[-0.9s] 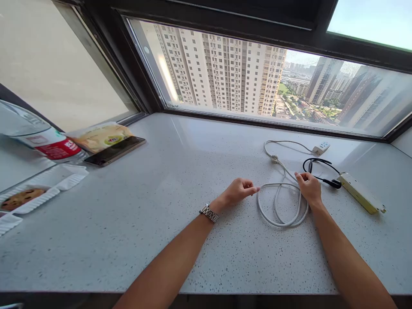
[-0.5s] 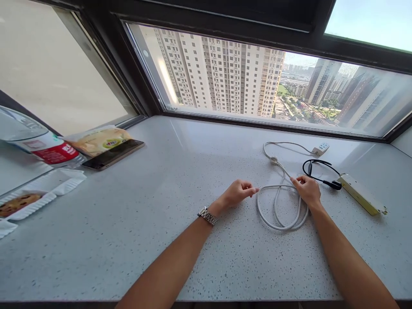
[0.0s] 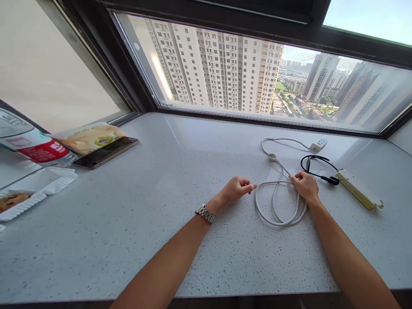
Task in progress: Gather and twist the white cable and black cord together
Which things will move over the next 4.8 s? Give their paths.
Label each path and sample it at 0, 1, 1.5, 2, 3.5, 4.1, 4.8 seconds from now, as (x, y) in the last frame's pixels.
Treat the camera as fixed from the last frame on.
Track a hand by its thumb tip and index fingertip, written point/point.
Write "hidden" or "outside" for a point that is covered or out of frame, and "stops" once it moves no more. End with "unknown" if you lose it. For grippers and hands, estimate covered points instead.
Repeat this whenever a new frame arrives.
white cable with plug: (280, 189) (257, 209) (251, 208) (254, 209) (258, 216) stops
black power strip cord: (317, 165) (317, 165) (318, 161) (312, 162) (300, 169) (297, 169) (289, 179)
left hand: (258, 187)/(248, 196) (249, 171)/(250, 172) (241, 173)/(244, 172) (245, 174)/(248, 174) (257, 187)/(260, 186) (256, 186)/(258, 186) (256, 178)/(260, 181)
right hand: (291, 176)/(294, 182) (256, 192)/(255, 198) (318, 180)/(321, 175) (304, 180)/(307, 181) (290, 175)/(291, 173) (277, 186)/(272, 186) (266, 184)/(257, 177)

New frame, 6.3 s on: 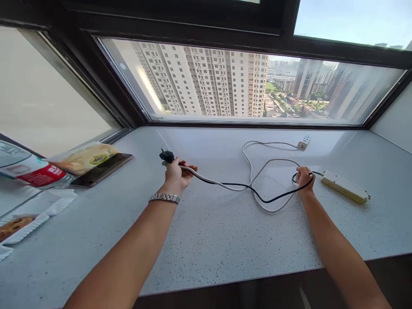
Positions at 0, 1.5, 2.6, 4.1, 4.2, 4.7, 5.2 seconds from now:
white cable with plug: (251, 185) (277, 198) (293, 182) (265, 201) (266, 200) (264, 195) (265, 211)
black power strip cord: (254, 191) (291, 116) (277, 190) (263, 207) (261, 209) (258, 210) (253, 225)
left hand: (179, 160)/(183, 163) (279, 111)/(276, 128) (266, 134)/(281, 155) (232, 185)/(234, 194) (232, 182)/(233, 197) (233, 179)/(235, 203) (241, 195)/(237, 208)
right hand: (298, 169)/(299, 173) (277, 191)/(267, 172) (342, 166)/(357, 169) (290, 160)/(277, 163) (283, 163)/(273, 169) (276, 153)/(267, 161) (243, 161)/(241, 171)

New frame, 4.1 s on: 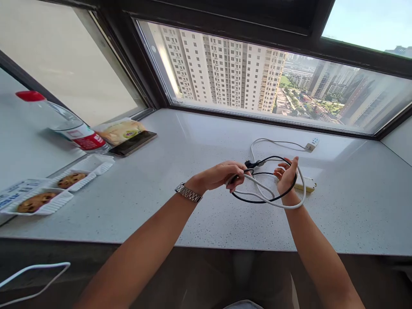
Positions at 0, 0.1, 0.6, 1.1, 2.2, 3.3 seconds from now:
white cable with plug: (270, 191) (270, 190) (268, 186) (270, 199) (264, 204) (260, 214)
black power strip cord: (267, 196) (265, 197) (262, 198) (258, 208) (257, 203) (263, 213)
left hand: (246, 173)/(246, 180) (245, 170)/(245, 183) (247, 167)/(245, 188) (253, 182)/(247, 192) (266, 159)/(250, 166) (265, 237)/(264, 197)
right hand: (296, 159)/(284, 160) (289, 161)/(279, 164) (284, 150)/(274, 156) (255, 154)/(251, 162) (243, 198)/(249, 190) (302, 154)/(307, 147)

